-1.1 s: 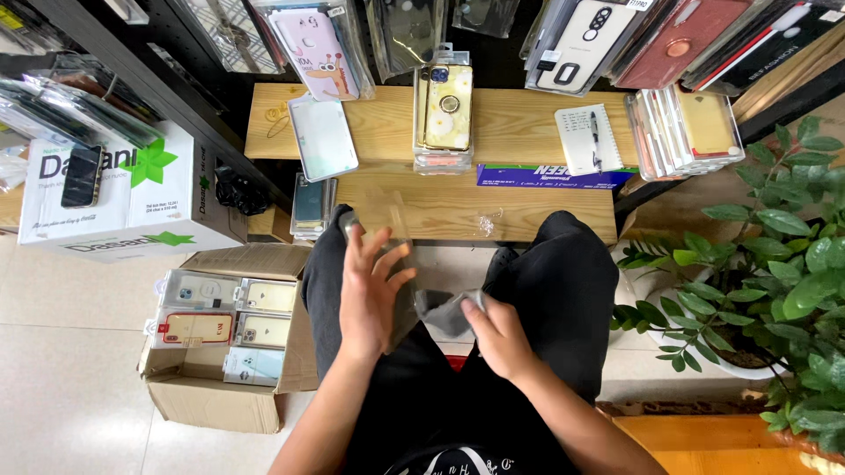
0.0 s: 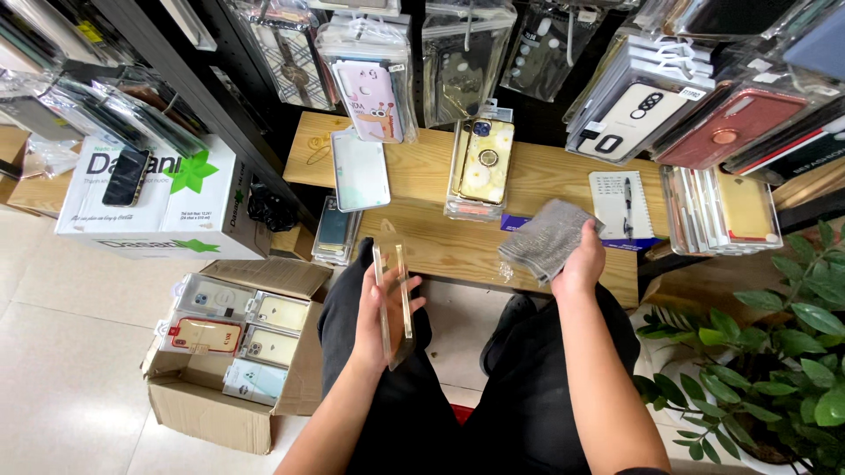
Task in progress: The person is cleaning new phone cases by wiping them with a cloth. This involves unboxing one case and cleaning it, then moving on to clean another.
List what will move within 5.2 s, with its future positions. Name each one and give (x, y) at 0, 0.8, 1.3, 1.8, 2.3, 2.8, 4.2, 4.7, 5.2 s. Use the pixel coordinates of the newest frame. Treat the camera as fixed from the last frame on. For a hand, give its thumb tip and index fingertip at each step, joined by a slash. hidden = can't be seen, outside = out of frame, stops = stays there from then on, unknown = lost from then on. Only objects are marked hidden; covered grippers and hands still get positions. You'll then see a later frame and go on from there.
clear plastic case cover: (392, 301) (550, 191) (537, 190) stops
grey cleaning cloth: (545, 239) (637, 262) (615, 253) (565, 265) (477, 302) (482, 341) (492, 354) (452, 389) (496, 383)
white plastic packaging tray: (359, 169) (359, 169) (359, 169) (361, 171) (388, 287) (439, 368) (446, 395) (428, 353) (424, 357)
left hand: (374, 287)/(385, 255) (571, 207)/(542, 184) (543, 239)/(527, 222) (351, 200)/(343, 199) (381, 369)/(378, 287) (391, 345)/(441, 347) (401, 365)/(448, 341) (371, 330)/(453, 312) (368, 337)/(436, 317)
right hand: (584, 218)/(571, 222) (678, 259)/(679, 257) (657, 237)/(645, 238) (604, 246)/(594, 243) (497, 317)/(485, 308) (424, 415)/(414, 363) (438, 403)/(429, 353) (422, 454)/(400, 428) (521, 386)/(501, 387)

